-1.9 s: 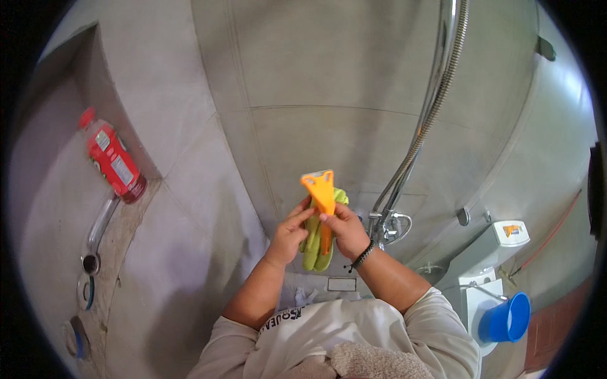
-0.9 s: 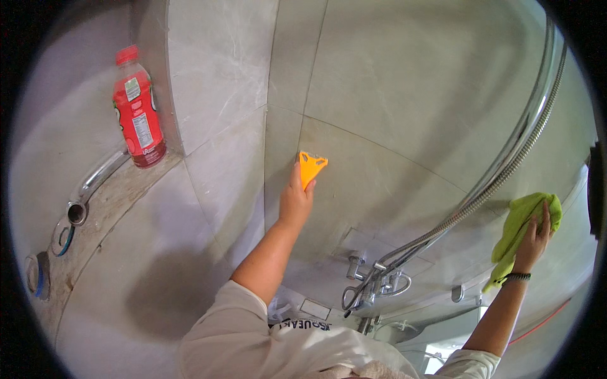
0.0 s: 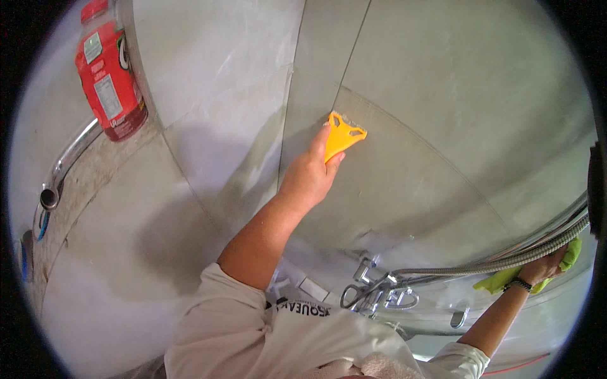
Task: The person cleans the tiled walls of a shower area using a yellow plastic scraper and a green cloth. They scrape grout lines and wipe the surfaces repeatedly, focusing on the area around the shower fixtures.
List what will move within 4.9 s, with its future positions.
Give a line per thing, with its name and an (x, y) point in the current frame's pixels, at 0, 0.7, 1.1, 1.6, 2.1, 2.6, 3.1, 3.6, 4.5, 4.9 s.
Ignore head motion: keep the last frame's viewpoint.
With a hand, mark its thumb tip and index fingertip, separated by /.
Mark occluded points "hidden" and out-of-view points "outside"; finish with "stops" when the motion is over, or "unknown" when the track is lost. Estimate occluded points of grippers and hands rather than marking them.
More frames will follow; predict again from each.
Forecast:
yellow plastic scraper: (340, 140) (346, 133) (342, 161) (348, 138) (353, 114) (352, 128) (338, 141) (340, 141) (340, 137) (347, 127)
left hand: (338, 157)/(324, 125) (345, 150)/(333, 117) (342, 177)/(331, 147) (347, 154)/(332, 122) (351, 140)/(337, 106) (349, 153)/(336, 119) (335, 160)/(323, 127) (337, 164)/(325, 130) (339, 155)/(327, 119) (343, 152)/(331, 115)

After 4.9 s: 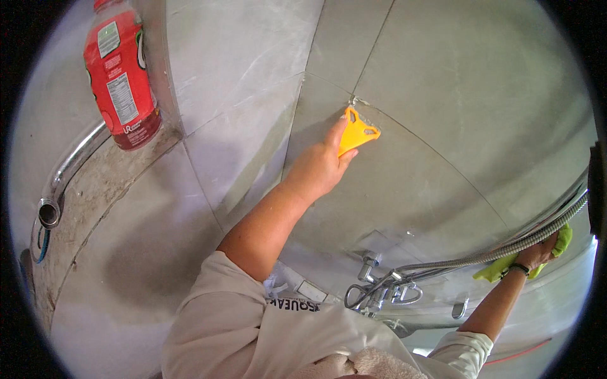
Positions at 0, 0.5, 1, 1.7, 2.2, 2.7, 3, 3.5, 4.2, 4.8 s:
yellow plastic scraper: (353, 135) (349, 148) (342, 170) (352, 125) (356, 153) (355, 138) (351, 139) (368, 136) (352, 138) (309, 213)
green cloth: (527, 258) (527, 260) (527, 260) (527, 254) (526, 253) (528, 250) (527, 249) (528, 247) (527, 250) (468, 305)
left hand: (349, 160)/(336, 125) (348, 162)/(336, 129) (341, 180)/(332, 146) (351, 149)/(335, 114) (356, 163)/(344, 132) (358, 152)/(342, 120) (353, 161)/(338, 129) (369, 157)/(353, 123) (357, 148)/(340, 119) (310, 224)/(301, 199)
right hand: (541, 229)/(554, 224) (540, 230)/(555, 224) (540, 230)/(554, 224) (541, 229)/(553, 222) (542, 227)/(553, 222) (539, 227)/(551, 221) (539, 226)/(551, 220) (540, 225)/(552, 219) (538, 225)/(550, 217) (466, 306)/(483, 295)

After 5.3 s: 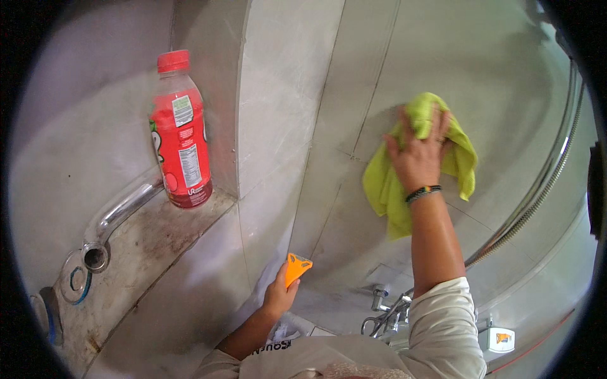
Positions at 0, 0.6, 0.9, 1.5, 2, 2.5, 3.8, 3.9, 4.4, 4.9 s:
yellow plastic scraper: (295, 270) (281, 298) (318, 256) (356, 187) (358, 181) (352, 186) (352, 188) (353, 189) (355, 184) (360, 192)
green cloth: (417, 161) (324, 254) (330, 322) (419, 378) outside outside outside outside (404, 368) (411, 364)
left hand: (298, 281)/(285, 261) (285, 308)/(269, 288) (321, 270)/(308, 243) (358, 199)/(345, 173) (362, 192)/(347, 168) (356, 196)/(338, 173) (345, 198)/(361, 172) (344, 198)/(361, 173) (348, 194)/(369, 172) (357, 203)/(378, 179)
right hand: (392, 137)/(402, 110) (309, 265)/(304, 248) (334, 316)/(326, 310) (429, 373)/(427, 365) outside outside outside/(413, 378) outside/(412, 378) (416, 363)/(417, 360) (422, 356)/(423, 353)

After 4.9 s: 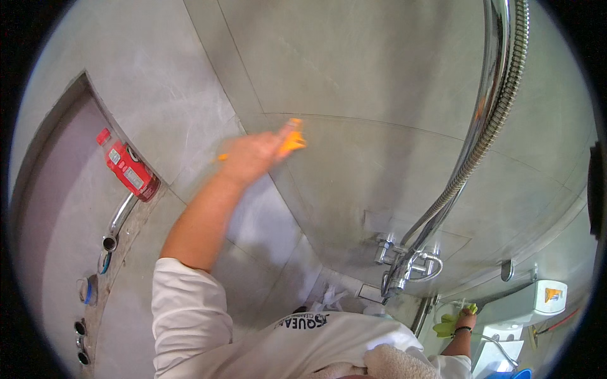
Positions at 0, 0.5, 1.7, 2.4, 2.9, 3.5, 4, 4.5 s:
yellow plastic scraper: (287, 143) (354, 154) (380, 168) (368, 168) (328, 161) (377, 162) (378, 164) (362, 154)
green cloth: (450, 323) (449, 323) (445, 309) (448, 303) (449, 303) (452, 298) stops
left hand: (292, 155)/(300, 124) (338, 164)/(351, 133) (366, 179)/(377, 147) (355, 178)/(364, 146) (336, 176)/(342, 142) (368, 174)/(377, 138) (377, 172)/(386, 138) (365, 167)/(378, 133)
right hand: (462, 314)/(463, 310) (464, 314)/(463, 308) (453, 303)/(454, 295) (455, 295)/(458, 287) (457, 294)/(459, 286) (460, 289)/(458, 279) stops

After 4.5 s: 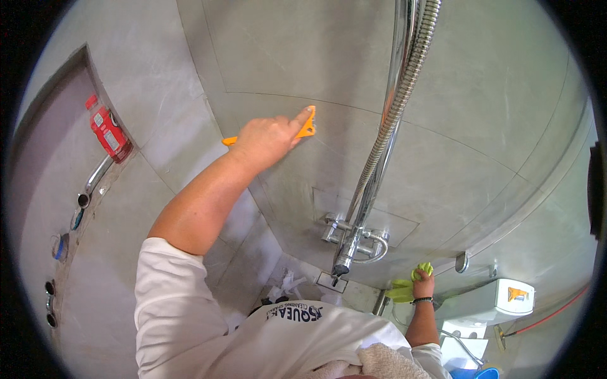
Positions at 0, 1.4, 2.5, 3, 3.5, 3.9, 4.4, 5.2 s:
yellow plastic scraper: (303, 129) (341, 130) (280, 124) (271, 127) (290, 128) (290, 132) (308, 139) (301, 122)
left hand: (305, 141)/(318, 111) (331, 141)/(348, 109) (283, 136)/(292, 104) (275, 138)/(287, 110) (291, 136)/(306, 112) (293, 141)/(307, 115) (302, 149)/(316, 119) (300, 132)/(313, 105)
right hand: (417, 281)/(417, 270) (414, 275)/(413, 263) (418, 284)/(420, 273) (411, 280)/(412, 268) (415, 290)/(417, 277) (412, 281)/(414, 269) (416, 271)/(416, 258) (418, 269)/(418, 255)

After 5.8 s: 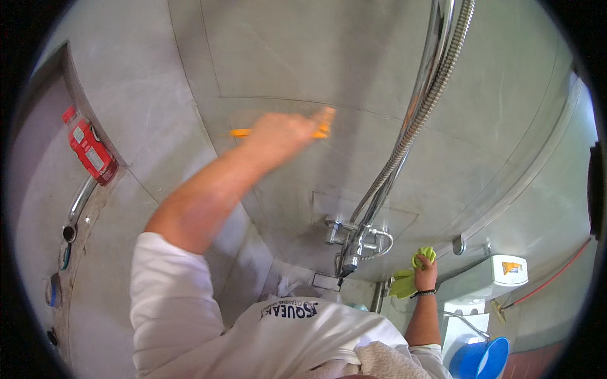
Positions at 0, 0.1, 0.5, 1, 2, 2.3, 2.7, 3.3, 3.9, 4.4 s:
yellow plastic scraper: (318, 131) (368, 137) (323, 128) (291, 195) (246, 255) (247, 240) (234, 239) (224, 241) (296, 226) (322, 185)
green cloth: (407, 278) (407, 271) (411, 290) (461, 177) (450, 223) (386, 122) (336, 103) (283, 245) (303, 262) (272, 222)
left hand: (309, 133)/(330, 109) (352, 137)/(375, 116) (323, 141)/(339, 110) (288, 208)/(285, 175) (256, 264)/(234, 241) (255, 252)/(235, 223) (240, 250)/(225, 223) (233, 250)/(214, 228) (252, 229)/(267, 206) (246, 195)/(257, 191)
right hand: (419, 269)/(419, 256) (420, 264)/(420, 250) (427, 280)/(426, 264) (454, 165)/(467, 143) (431, 218)/(425, 211) (370, 100)/(340, 72) (311, 95)/(327, 64) (286, 236)/(278, 219) (288, 247)/(286, 223) (315, 206)/(318, 195)

